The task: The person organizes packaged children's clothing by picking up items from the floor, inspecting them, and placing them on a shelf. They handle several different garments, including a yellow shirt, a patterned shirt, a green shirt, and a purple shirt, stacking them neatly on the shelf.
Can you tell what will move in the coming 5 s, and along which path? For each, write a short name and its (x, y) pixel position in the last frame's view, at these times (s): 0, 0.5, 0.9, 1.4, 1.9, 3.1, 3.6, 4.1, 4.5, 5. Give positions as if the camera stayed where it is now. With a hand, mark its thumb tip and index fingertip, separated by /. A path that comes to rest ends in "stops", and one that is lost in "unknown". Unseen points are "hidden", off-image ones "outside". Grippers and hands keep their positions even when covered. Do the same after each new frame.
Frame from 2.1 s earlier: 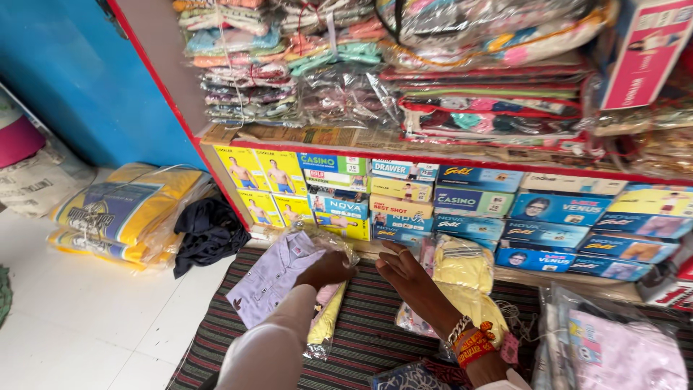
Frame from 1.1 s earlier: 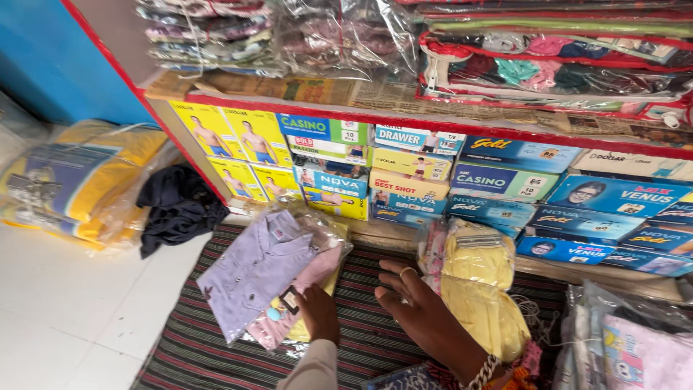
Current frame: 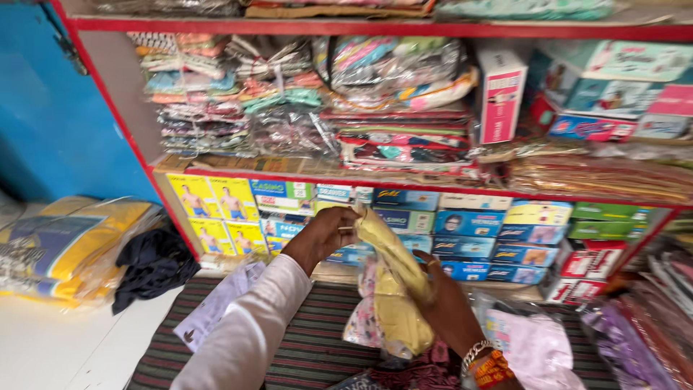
yellow buttoned shirt in clear plastic: (392, 255) (427, 301) (428, 288) (441, 279) (435, 280) (422, 276) (416, 273) (435, 293) stops
left hand: (353, 215)/(362, 215) (418, 254)/(403, 199) (411, 212)/(414, 220) (412, 205)/(410, 217) (407, 206)/(398, 217) (404, 215)/(390, 219) (393, 192)/(378, 209) (417, 216)/(394, 172) (427, 237)/(417, 234) (414, 228)/(410, 226)
right hand: (406, 289)/(416, 256) (482, 283)/(476, 280) (519, 255)/(494, 252) (530, 248)/(514, 252) (526, 246)/(510, 240) (510, 244)/(495, 230) (485, 246)/(479, 237) (485, 245)/(474, 244) (484, 250)/(472, 248) (517, 239)/(500, 236)

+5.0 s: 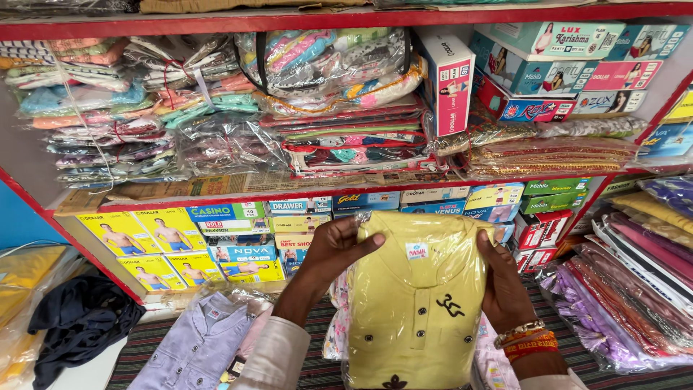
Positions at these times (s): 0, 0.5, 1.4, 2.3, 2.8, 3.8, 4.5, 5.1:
yellow buttoned shirt in clear plastic: (415, 300) (414, 297) (394, 259) (394, 212) (381, 207) (532, 56) outside outside
left hand: (382, 241)/(376, 238) (394, 243)/(388, 224) (348, 207)/(348, 201) (321, 207)/(312, 194) (331, 202)/(321, 184) (373, 45)/(367, 49) outside outside
right hand: (482, 234)/(465, 232) (481, 234)/(464, 228) (444, 283)/(416, 287) (446, 271)/(512, 225) (426, 323)/(435, 244) (566, 206)/(626, 62) outside outside

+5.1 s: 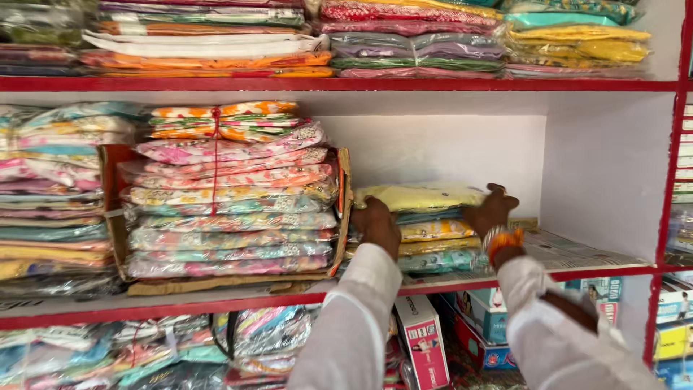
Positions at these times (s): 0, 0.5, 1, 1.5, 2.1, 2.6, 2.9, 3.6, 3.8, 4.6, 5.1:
yellow buttoned shirt in clear plastic: (420, 196) (425, 202) (423, 199) (437, 201) (428, 200) (427, 202) (423, 202) stops
left hand: (370, 194)/(361, 204) (384, 202)/(368, 216) (406, 231)/(404, 218) (402, 225)/(395, 218) (396, 222)/(394, 214) (422, 241)/(407, 196) (428, 265)/(421, 221) (428, 261)/(413, 209) (431, 254)/(411, 203) (425, 238)/(405, 195) (420, 234)/(403, 197)
right hand: (466, 202)/(495, 172) (465, 211)/(507, 188) (471, 216)/(502, 191) (471, 215)/(500, 188) (472, 213)/(489, 194) (465, 211)/(499, 185) (469, 209)/(503, 185) (467, 208)/(488, 193) (464, 213)/(485, 193) (451, 216)/(467, 190) (431, 226)/(466, 187)

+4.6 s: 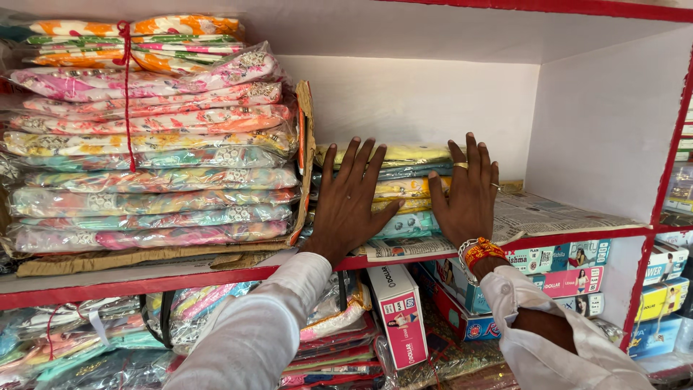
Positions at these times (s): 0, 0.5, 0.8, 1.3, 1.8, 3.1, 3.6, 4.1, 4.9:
left hand: (401, 200)/(379, 146) (396, 195)/(376, 149) (394, 194)/(375, 153) (393, 197)/(378, 159) (387, 269)/(374, 204) outside outside outside outside
right hand: (433, 174)/(453, 144) (408, 186)/(453, 139) (415, 180)/(460, 138) (431, 175)/(470, 139) (446, 173)/(483, 150) outside outside outside outside

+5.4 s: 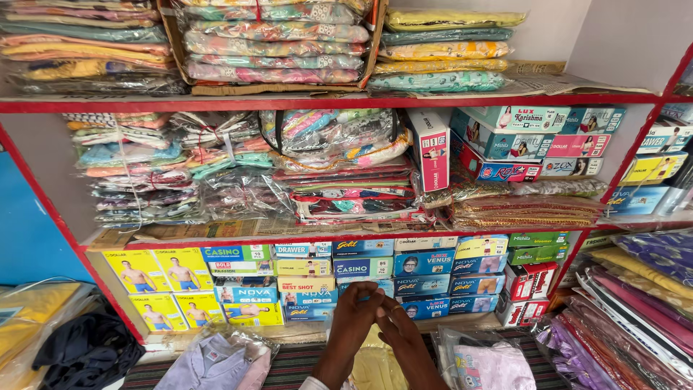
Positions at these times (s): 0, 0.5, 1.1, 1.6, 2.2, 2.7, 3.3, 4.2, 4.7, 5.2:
left hand: (377, 292)/(376, 290) (373, 289)/(372, 287) (359, 279)/(363, 277) (330, 256)/(370, 262) (351, 258)/(379, 282) (380, 307)/(374, 308) (373, 325)/(364, 332) (363, 367)/(354, 353) (365, 372)/(358, 356) (368, 373)/(361, 361)
right hand: (380, 309)/(378, 300) (376, 310)/(374, 298) (379, 296)/(377, 288) (377, 309)/(365, 303) (386, 307)/(376, 298) (383, 304)/(379, 286) (366, 316)/(365, 306) (361, 330)/(367, 327) (365, 337)/(369, 331) (365, 340)/(370, 333)

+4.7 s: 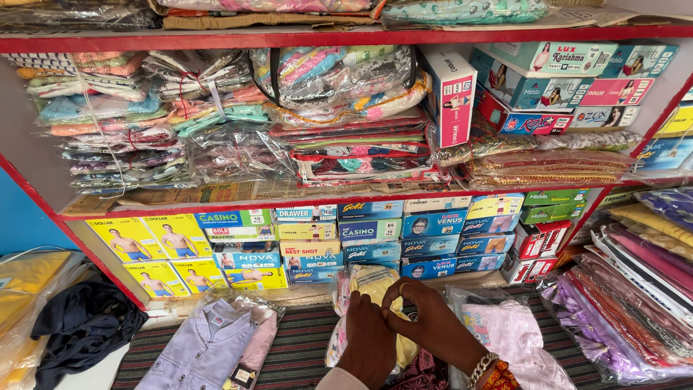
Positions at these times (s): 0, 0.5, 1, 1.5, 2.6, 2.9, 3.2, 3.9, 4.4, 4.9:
left hand: (383, 348)/(373, 331) (385, 349)/(377, 335) (390, 344)/(384, 321) (391, 351)/(387, 327) (393, 351)/(391, 322) stops
right hand: (386, 317)/(390, 309) (386, 319)/(391, 311) (387, 330)/(391, 323) (389, 332)/(390, 326) (388, 334)/(394, 332) (387, 332)/(395, 329) (385, 325)/(388, 324) (386, 332)/(390, 327) stops

